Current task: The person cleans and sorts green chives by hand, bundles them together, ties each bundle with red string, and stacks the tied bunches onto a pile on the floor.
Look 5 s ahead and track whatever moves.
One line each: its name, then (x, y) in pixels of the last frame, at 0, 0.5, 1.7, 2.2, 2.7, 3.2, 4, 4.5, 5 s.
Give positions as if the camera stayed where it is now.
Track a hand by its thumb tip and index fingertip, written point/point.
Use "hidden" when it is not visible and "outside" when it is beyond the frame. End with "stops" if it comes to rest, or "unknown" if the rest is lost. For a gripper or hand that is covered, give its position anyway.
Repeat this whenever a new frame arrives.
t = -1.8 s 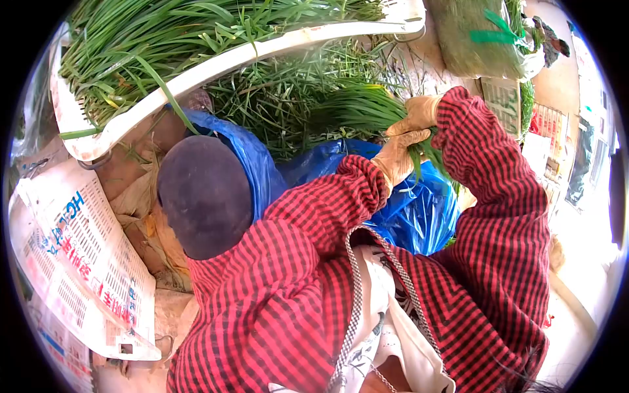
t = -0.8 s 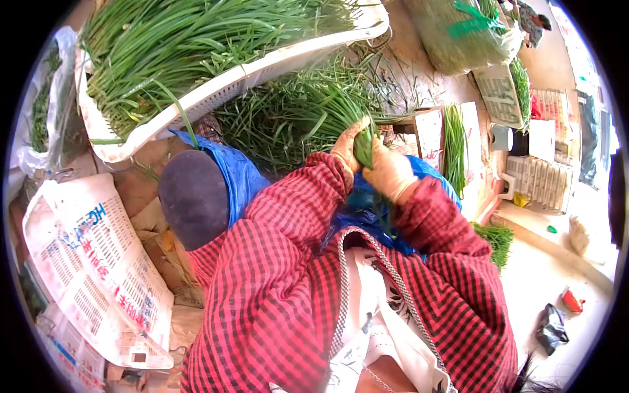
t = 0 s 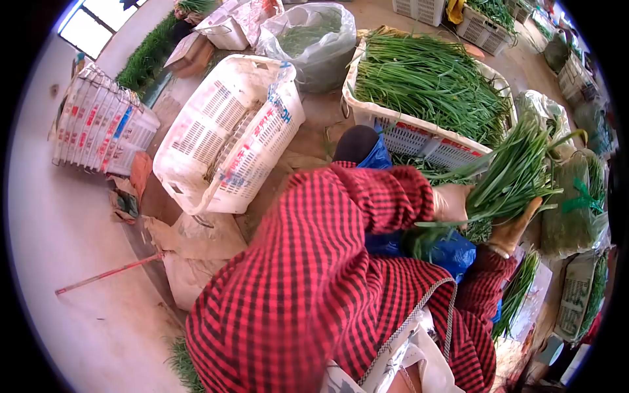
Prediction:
bunch of green chives: (501, 187) (451, 200) (435, 193) (438, 204) (433, 194) (436, 201) (446, 204) (438, 203) (439, 197)
left hand: (460, 223)/(480, 201) (403, 233)/(422, 204) (392, 229)/(399, 217) (396, 229)/(407, 217) (384, 217)/(396, 213) (388, 218)/(401, 216) (399, 219)/(416, 207) (385, 218)/(400, 212) (398, 215)/(399, 208)
right hand: (536, 199)/(521, 179) (501, 191)/(497, 188) (520, 202)/(515, 202) (464, 197)/(467, 182) (501, 221)/(506, 209) (515, 220)/(515, 218) (475, 222)/(478, 216) (495, 232)/(485, 232) (489, 231)/(477, 235)

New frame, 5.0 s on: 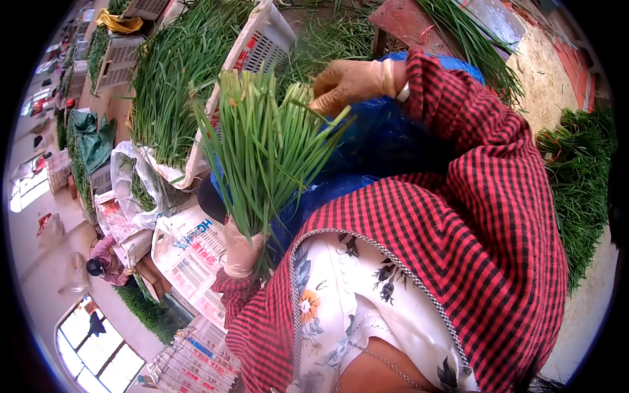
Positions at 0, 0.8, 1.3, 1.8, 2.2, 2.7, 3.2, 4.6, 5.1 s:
bunch of green chives: (260, 157) (259, 161) (264, 162) (275, 161) (274, 162) (257, 167) (263, 164) (276, 188) (280, 194)
left hand: (264, 225)/(260, 217) (266, 217)/(263, 208) (274, 229)/(266, 213) (273, 226)/(267, 211) (275, 226)/(267, 208) (272, 220)/(263, 200) (256, 224)/(242, 191) (235, 222)/(234, 200) (242, 223)/(236, 209)
right hand: (306, 109)/(318, 111) (280, 122)/(251, 75) (294, 50)/(289, 22) (300, 50)/(304, 43) (273, 87)/(273, 73) (262, 129)/(256, 105) (307, 43)/(297, 27) (296, 87)/(293, 47) (261, 82)/(259, 86)

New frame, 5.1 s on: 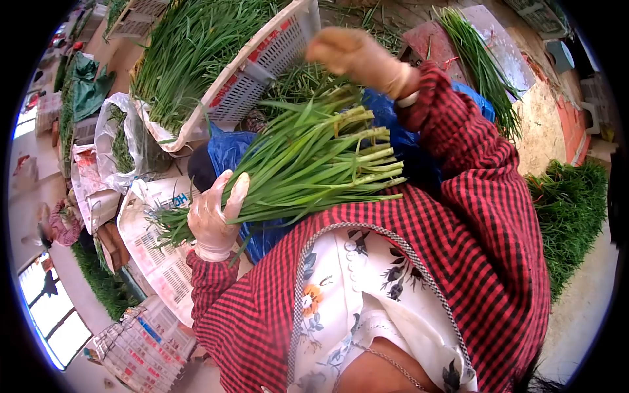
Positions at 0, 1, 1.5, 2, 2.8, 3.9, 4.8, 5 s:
bunch of green chives: (290, 172) (284, 161) (279, 158) (276, 155) (275, 150) (272, 149) (243, 122) (253, 123)
left hand: (240, 195)/(241, 176) (237, 190)/(237, 164) (231, 191)/(236, 161) (231, 189)/(235, 161) (234, 184)/(235, 157) (228, 188)/(231, 155) (233, 186)/(228, 171) (248, 186)/(243, 173)
right hand: (313, 53)/(305, 57) (334, 58)/(340, 79) (312, 109)/(313, 101) (354, 85)/(352, 76) (322, 109)/(325, 89) (310, 117)/(309, 101) (365, 65)/(355, 49) (342, 35)/(334, 23)

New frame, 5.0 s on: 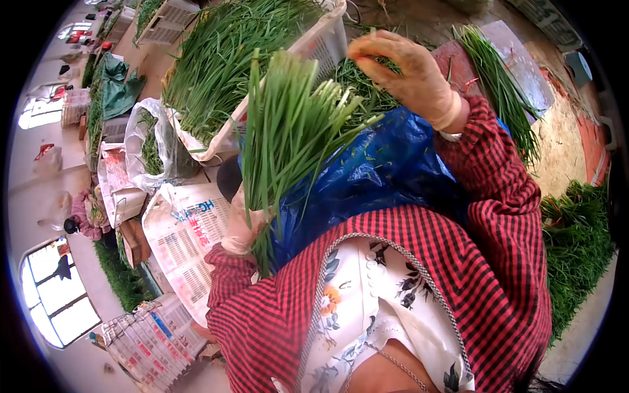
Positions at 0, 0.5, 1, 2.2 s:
bunch of green chives: (280, 142) (312, 161) (315, 157) (297, 148)
left hand: (273, 201)/(269, 188) (285, 214)/(286, 181) (295, 217)/(299, 195) (288, 214)/(298, 192)
right hand: (362, 65)/(354, 53) (334, 110)/(328, 101) (358, 53)/(358, 17) (375, 58)/(365, 55)

